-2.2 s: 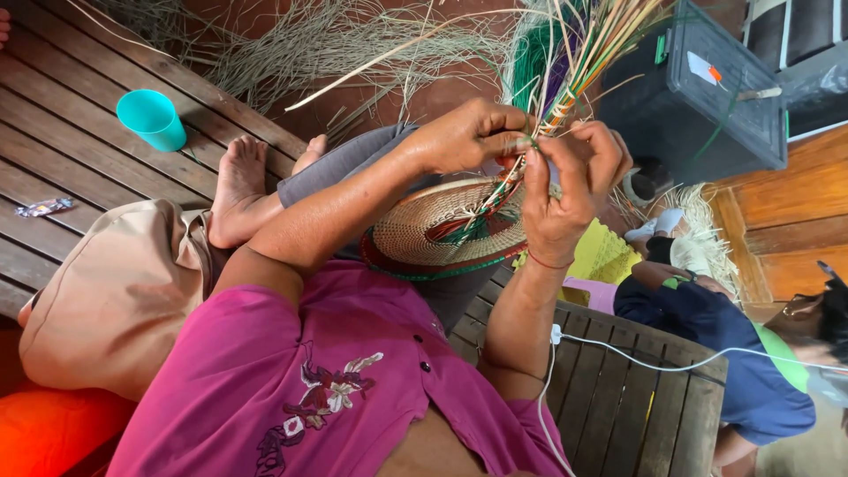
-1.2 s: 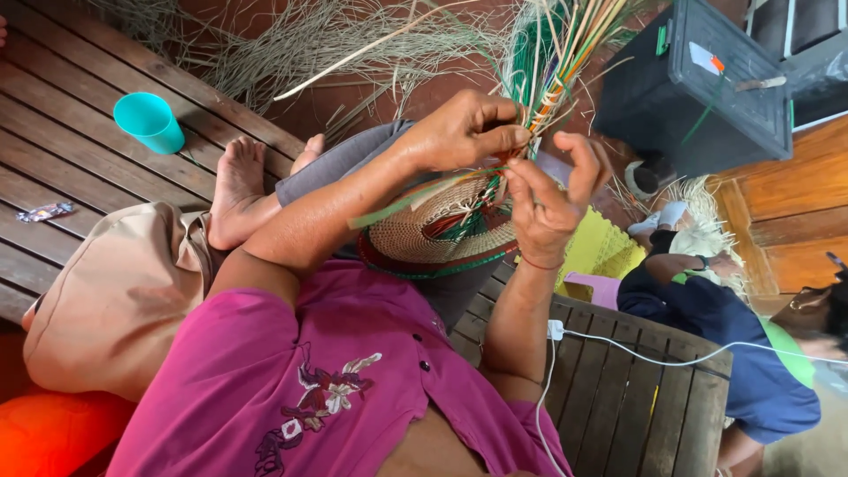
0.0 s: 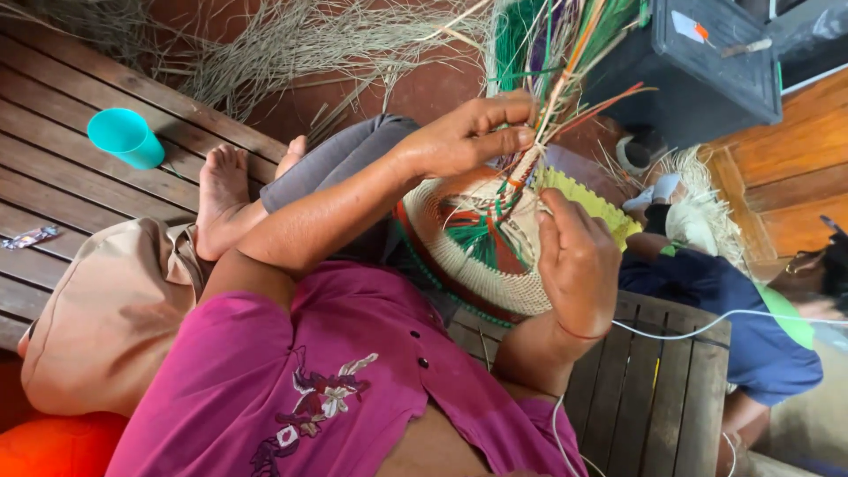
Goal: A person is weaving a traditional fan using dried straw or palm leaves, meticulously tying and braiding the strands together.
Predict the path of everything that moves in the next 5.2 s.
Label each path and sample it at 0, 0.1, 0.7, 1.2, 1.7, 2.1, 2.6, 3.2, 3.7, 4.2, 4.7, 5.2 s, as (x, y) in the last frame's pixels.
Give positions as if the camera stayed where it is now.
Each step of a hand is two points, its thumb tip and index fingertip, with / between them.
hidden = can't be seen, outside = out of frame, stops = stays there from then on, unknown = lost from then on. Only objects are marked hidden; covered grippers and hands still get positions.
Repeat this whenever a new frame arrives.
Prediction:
round woven straw fan with braided handle: (490, 225) (494, 221) (473, 237) (461, 237) stops
left hand: (533, 137)/(540, 147) (536, 144)/(561, 140) (499, 167)/(531, 145) (484, 171)/(509, 167) (487, 162)/(491, 163) (492, 148)/(488, 162) (495, 153)/(497, 165) (492, 156)/(490, 167) (489, 153)/(477, 171) (486, 163)/(480, 168) (485, 158)/(477, 170) (488, 165)/(491, 166)
right hand: (541, 212)/(539, 188) (545, 213)/(544, 188) (519, 196)/(537, 169) (518, 121)/(540, 109) (456, 193)/(496, 130) (468, 175)/(470, 164) (471, 167)/(475, 153) (483, 200)/(480, 196) (483, 167)/(488, 159) (506, 160)/(498, 148) (486, 163)/(493, 144) (499, 189)/(486, 174)

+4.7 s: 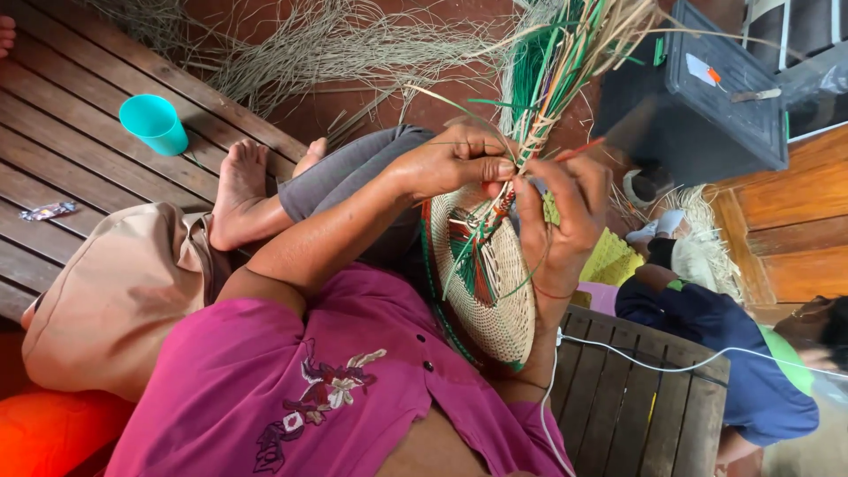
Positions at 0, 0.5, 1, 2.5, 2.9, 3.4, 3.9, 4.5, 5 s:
round woven straw fan with braided handle: (476, 244) (480, 245) (489, 225) (495, 214) (442, 171) (492, 220) (492, 231) (489, 224) (488, 219)
left hand: (512, 171)/(503, 182) (515, 178)/(517, 179) (519, 139)/(509, 157) (533, 136)/(528, 118) (455, 59)/(464, 59) (545, 129)/(559, 140) (554, 163)/(575, 171) (543, 154)/(548, 151) (548, 151)/(536, 156)
right hand: (516, 176)/(525, 159) (529, 202)/(518, 186) (535, 185)/(574, 146) (546, 114)/(540, 103) (421, 197)/(429, 169) (564, 226)/(571, 211) (608, 149)/(595, 165) (541, 160)/(577, 144) (536, 165)/(543, 160)

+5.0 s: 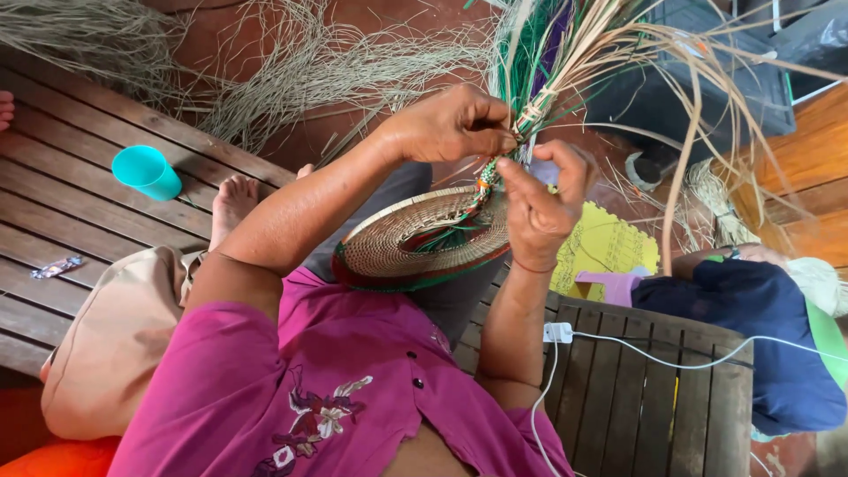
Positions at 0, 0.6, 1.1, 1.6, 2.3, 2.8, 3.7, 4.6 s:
round woven straw fan with braided handle: (458, 224) (472, 230) (473, 236) (471, 236) (471, 238) (473, 241) (470, 236) (448, 222)
left hand: (507, 148)/(496, 155) (519, 126)/(504, 143) (513, 152)/(506, 166) (515, 161)/(488, 171) (513, 160)/(488, 173) (520, 163)/(499, 182) (508, 156)/(484, 166) (470, 121)/(473, 134)
right hand: (497, 163)/(499, 158) (552, 162)/(554, 157) (505, 173)/(555, 139) (478, 196)/(469, 190) (503, 181)/(513, 157) (535, 140)/(526, 127) (498, 192)/(494, 181) (471, 313)/(484, 248)

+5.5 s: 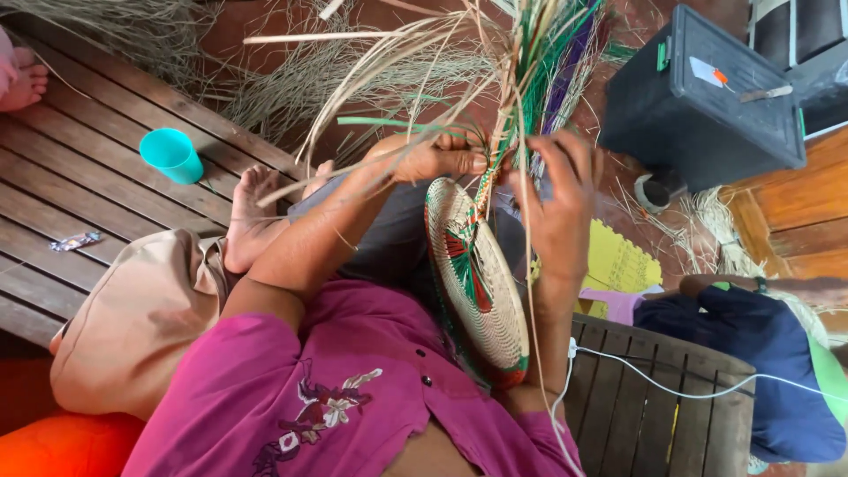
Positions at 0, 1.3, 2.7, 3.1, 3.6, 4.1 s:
round woven straw fan with braided handle: (470, 242) (462, 246) (457, 245) (459, 246) (490, 211) (480, 234)
left hand: (491, 168)/(480, 174) (479, 171)/(474, 170) (470, 174)/(456, 190) (472, 172)/(464, 182) (521, 105)/(550, 66) (518, 150)/(531, 151)
right hand: (511, 164)/(522, 144) (473, 199)/(511, 150) (493, 183)/(488, 175) (476, 176)/(475, 169) (569, 146)/(588, 114) (550, 167)/(545, 159)

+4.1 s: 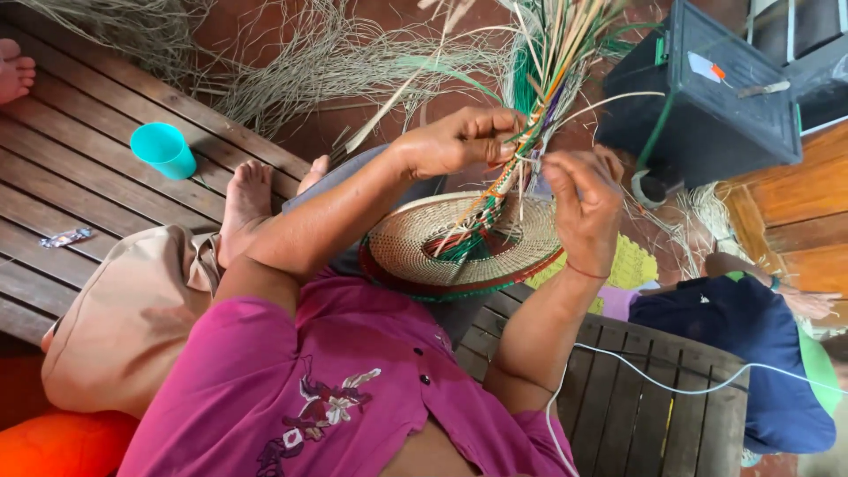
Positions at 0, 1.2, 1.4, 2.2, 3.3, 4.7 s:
left hand: (515, 148)/(528, 148) (508, 150)/(511, 158) (508, 152)/(501, 161) (508, 160)/(514, 164) (507, 153)/(496, 169) (512, 167)/(506, 178)
right hand: (547, 164)/(542, 156) (483, 180)/(486, 169) (492, 182)/(497, 166) (519, 129)/(519, 131) (495, 175)/(497, 163) (520, 155)/(533, 142)

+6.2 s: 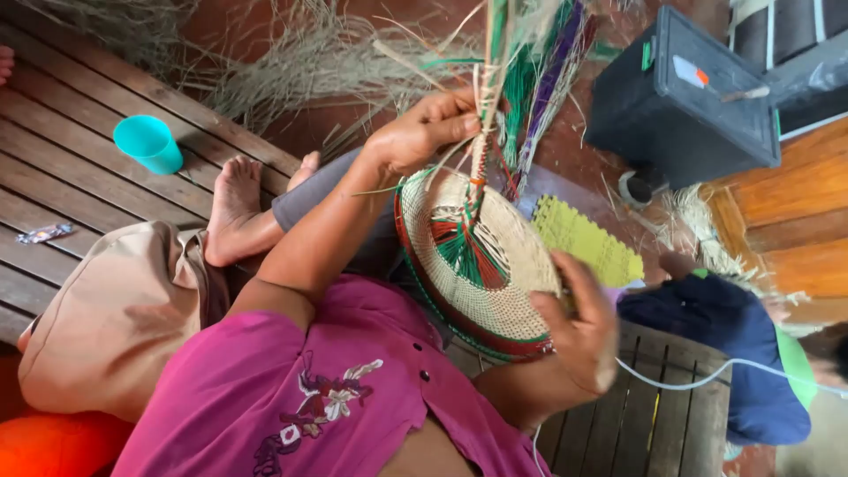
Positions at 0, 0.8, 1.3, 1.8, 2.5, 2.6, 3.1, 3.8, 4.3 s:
round woven straw fan with braided handle: (468, 238) (462, 230) (440, 229) (465, 236) (465, 234) (480, 248) (491, 255) (495, 272) (491, 289)
left hand: (482, 126)/(505, 104) (482, 133)/(504, 134) (460, 122)/(484, 125) (479, 133)/(502, 130) (479, 134)/(494, 149) (498, 149)/(518, 162) (480, 184)/(506, 166) (477, 191)/(486, 186) (447, 170)/(454, 163)
right hand: (535, 299)/(558, 248) (507, 320)/(518, 246) unknown

